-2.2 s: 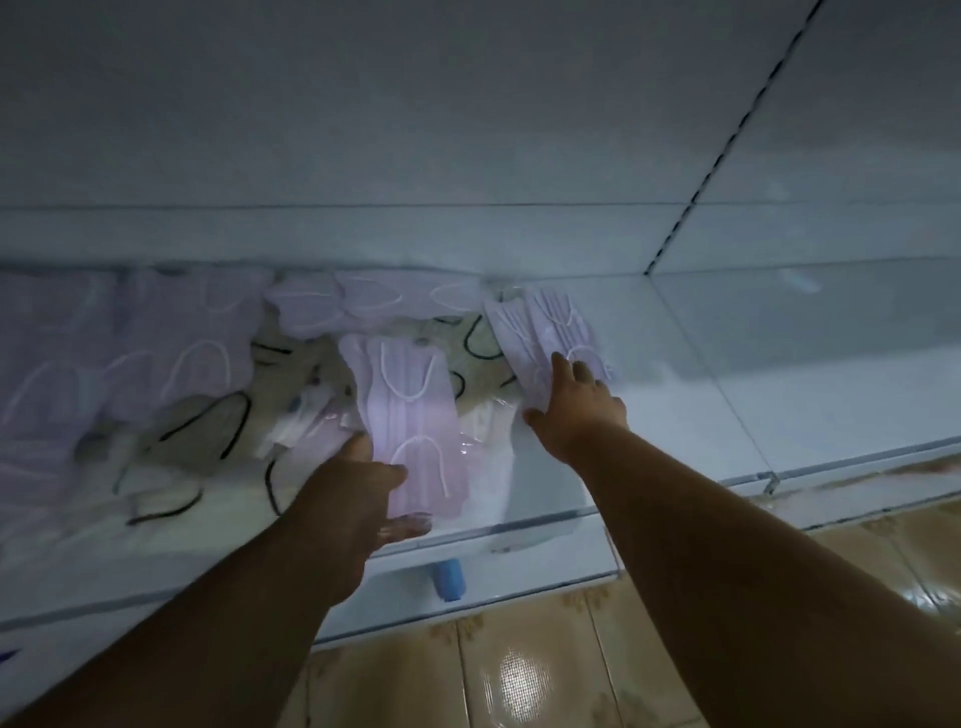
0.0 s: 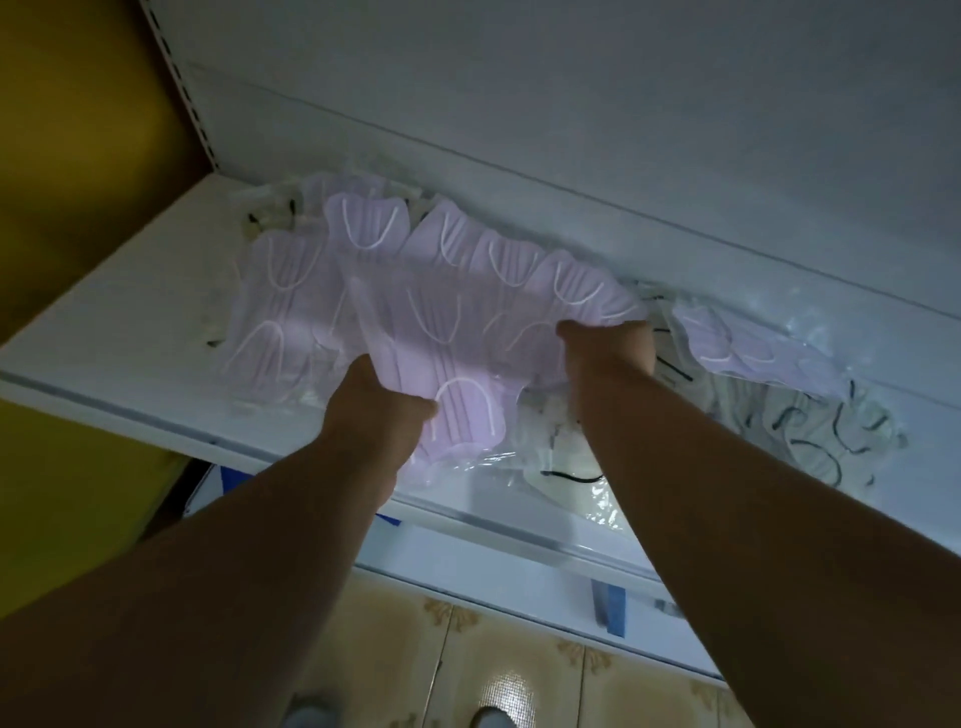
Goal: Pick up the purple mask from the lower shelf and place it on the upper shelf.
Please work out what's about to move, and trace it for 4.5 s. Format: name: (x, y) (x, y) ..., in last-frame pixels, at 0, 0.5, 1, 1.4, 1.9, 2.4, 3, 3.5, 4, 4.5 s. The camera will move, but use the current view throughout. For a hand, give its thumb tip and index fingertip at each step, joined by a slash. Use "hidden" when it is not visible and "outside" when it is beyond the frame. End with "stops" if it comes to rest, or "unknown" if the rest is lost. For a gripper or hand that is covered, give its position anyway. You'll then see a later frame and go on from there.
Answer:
bunch of wrapped purple masks: (443, 360) (422, 335) (495, 406) hidden hidden hidden hidden hidden hidden hidden
left hand: (437, 403)/(407, 373) (416, 367)/(386, 340) (471, 459)/(479, 396) unknown
right hand: (558, 323)/(596, 334) (604, 322)/(617, 315) (559, 421)/(562, 428) unknown

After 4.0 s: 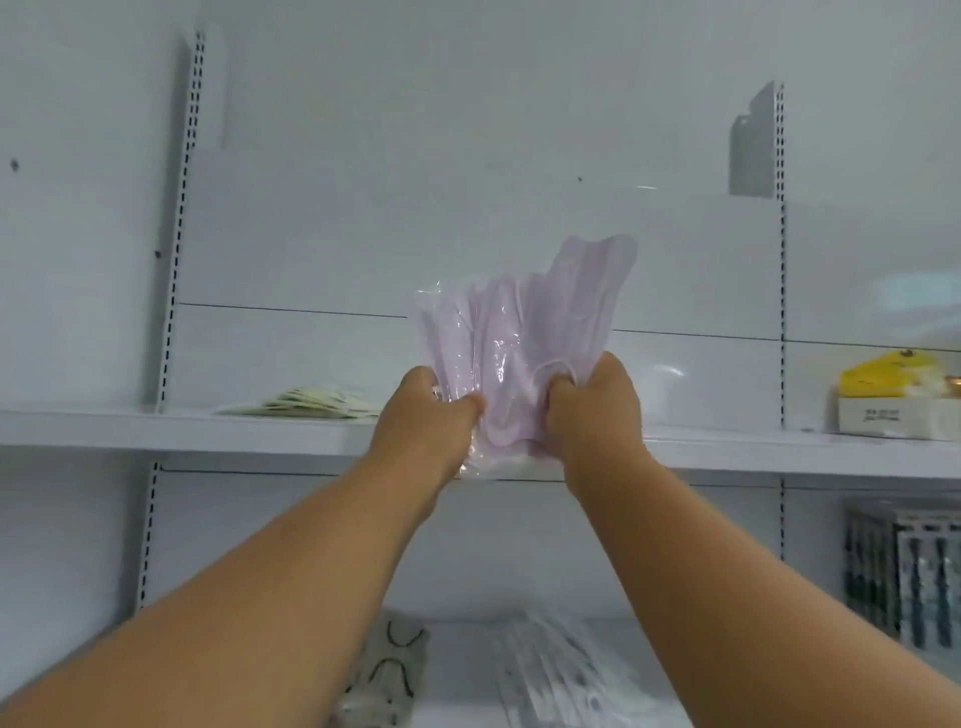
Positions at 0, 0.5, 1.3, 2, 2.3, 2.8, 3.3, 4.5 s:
bunch of wrapped purple masks: (514, 353) (533, 383) (525, 428) hidden hidden hidden hidden hidden
left hand: (479, 398)/(459, 392) (488, 415)/(490, 415) (450, 548)/(460, 527) outside outside outside outside outside
right hand: (565, 377)/(559, 372) (554, 388)/(560, 384) (524, 507)/(526, 487) outside outside outside outside outside

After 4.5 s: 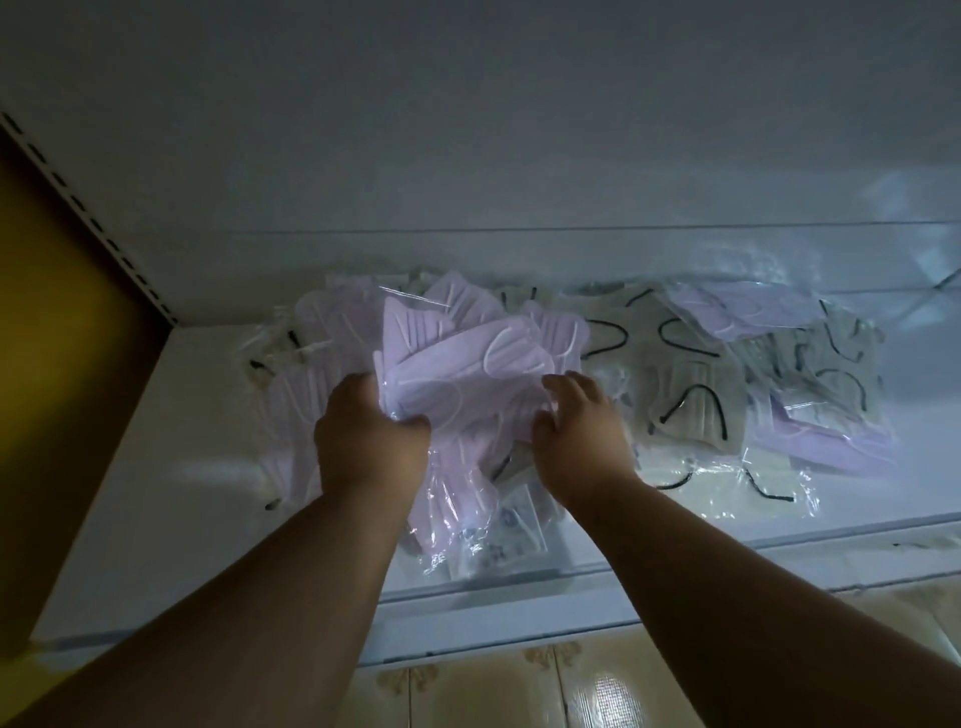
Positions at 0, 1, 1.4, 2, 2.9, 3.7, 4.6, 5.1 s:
bunch of wrapped purple masks: (466, 390) (581, 385) (572, 448) hidden hidden hidden hidden hidden
left hand: (414, 415)/(391, 400) (486, 377)/(499, 410) (513, 475)/(524, 462) unknown
right hand: (544, 414)/(539, 374) (598, 371)/(608, 367) (584, 432)/(580, 432) unknown

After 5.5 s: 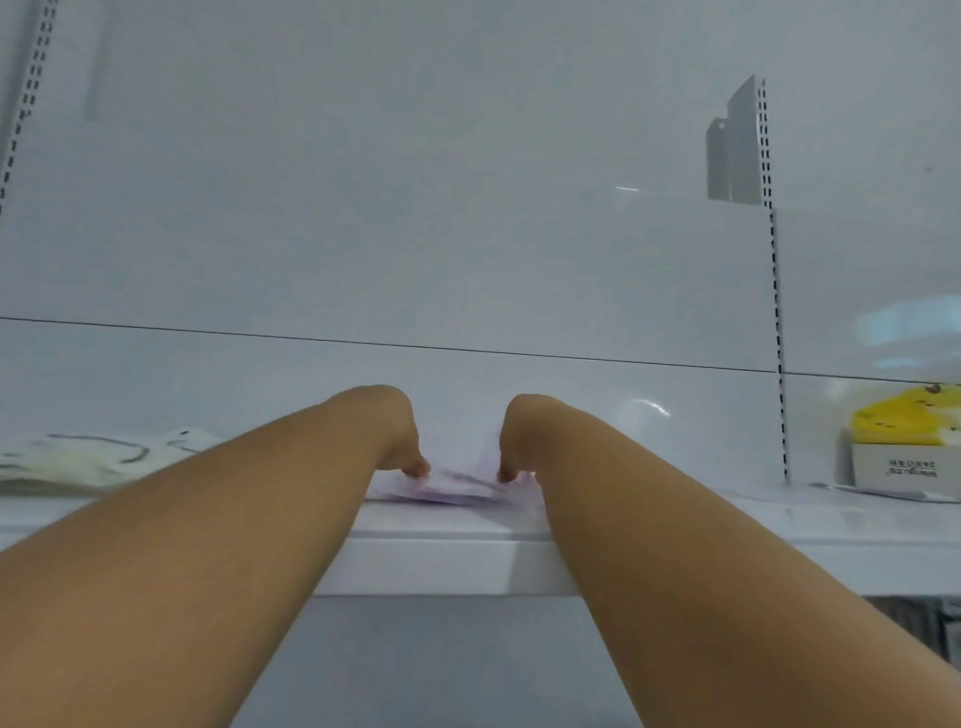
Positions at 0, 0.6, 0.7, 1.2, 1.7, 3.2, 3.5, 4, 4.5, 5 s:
bunch of wrapped purple masks: (458, 480) (430, 482) stops
left hand: (424, 464)/(384, 446) (224, 475)/(252, 426) outside/(45, 611) unknown
right hand: (497, 471)/(517, 472) (383, 446)/(409, 400) (244, 607)/(295, 509) unknown

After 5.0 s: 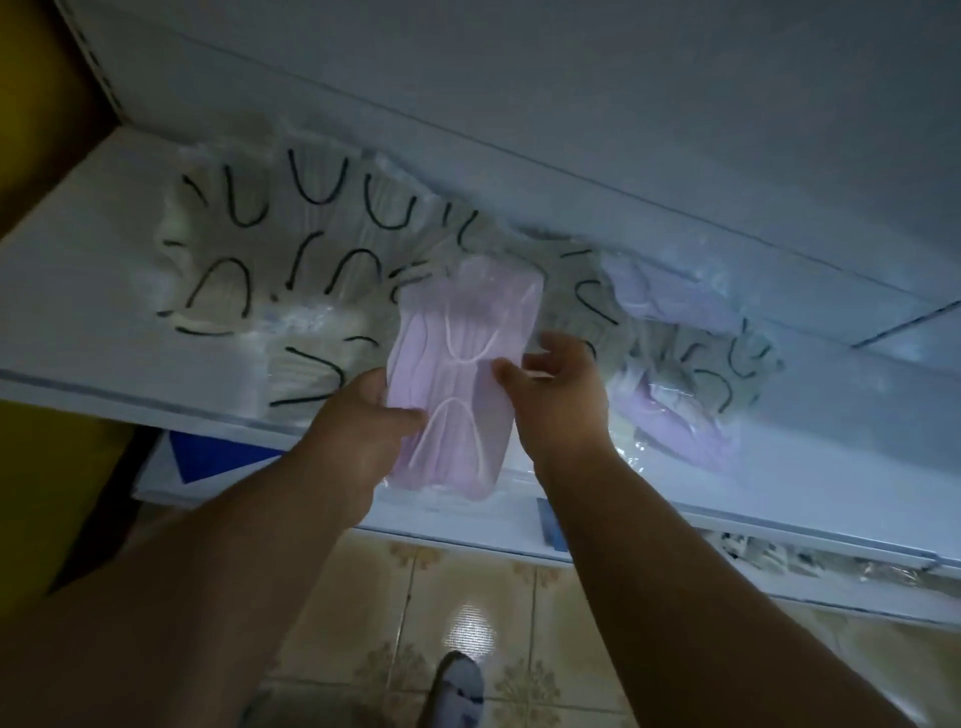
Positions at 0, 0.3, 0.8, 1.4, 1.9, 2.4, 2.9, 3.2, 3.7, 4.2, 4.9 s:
bunch of wrapped purple masks: (458, 375) (500, 376) (521, 365) (542, 361) (554, 441) (494, 712) hidden hidden hidden hidden hidden
left hand: (441, 418)/(429, 385) (488, 410)/(488, 407) (529, 386)/(522, 370) (523, 333)/(572, 359) (599, 507)/(566, 454) unknown
right hand: (500, 357)/(528, 343) (612, 317)/(638, 276) (615, 324)/(640, 292) (601, 421)/(583, 410) (581, 494)/(580, 483) outside unknown

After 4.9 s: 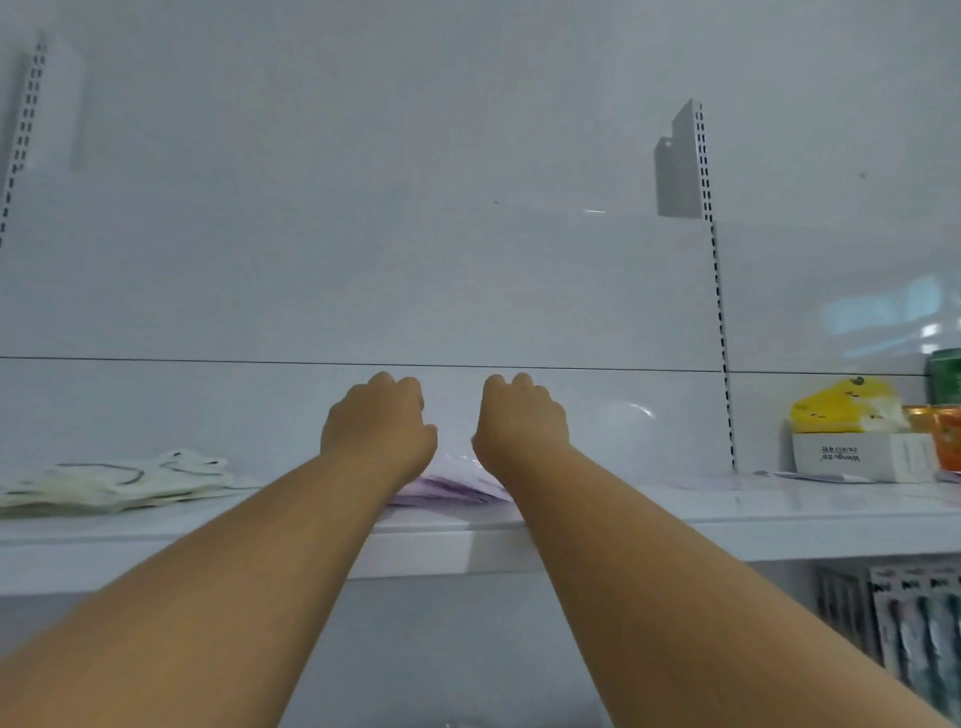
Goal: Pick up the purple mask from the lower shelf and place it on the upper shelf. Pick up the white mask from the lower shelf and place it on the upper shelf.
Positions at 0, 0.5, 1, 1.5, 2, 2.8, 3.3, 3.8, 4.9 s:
left hand: (427, 418)/(413, 401) (271, 576)/(283, 539) unknown
right hand: (494, 425)/(496, 406) (399, 504)/(394, 469) unknown

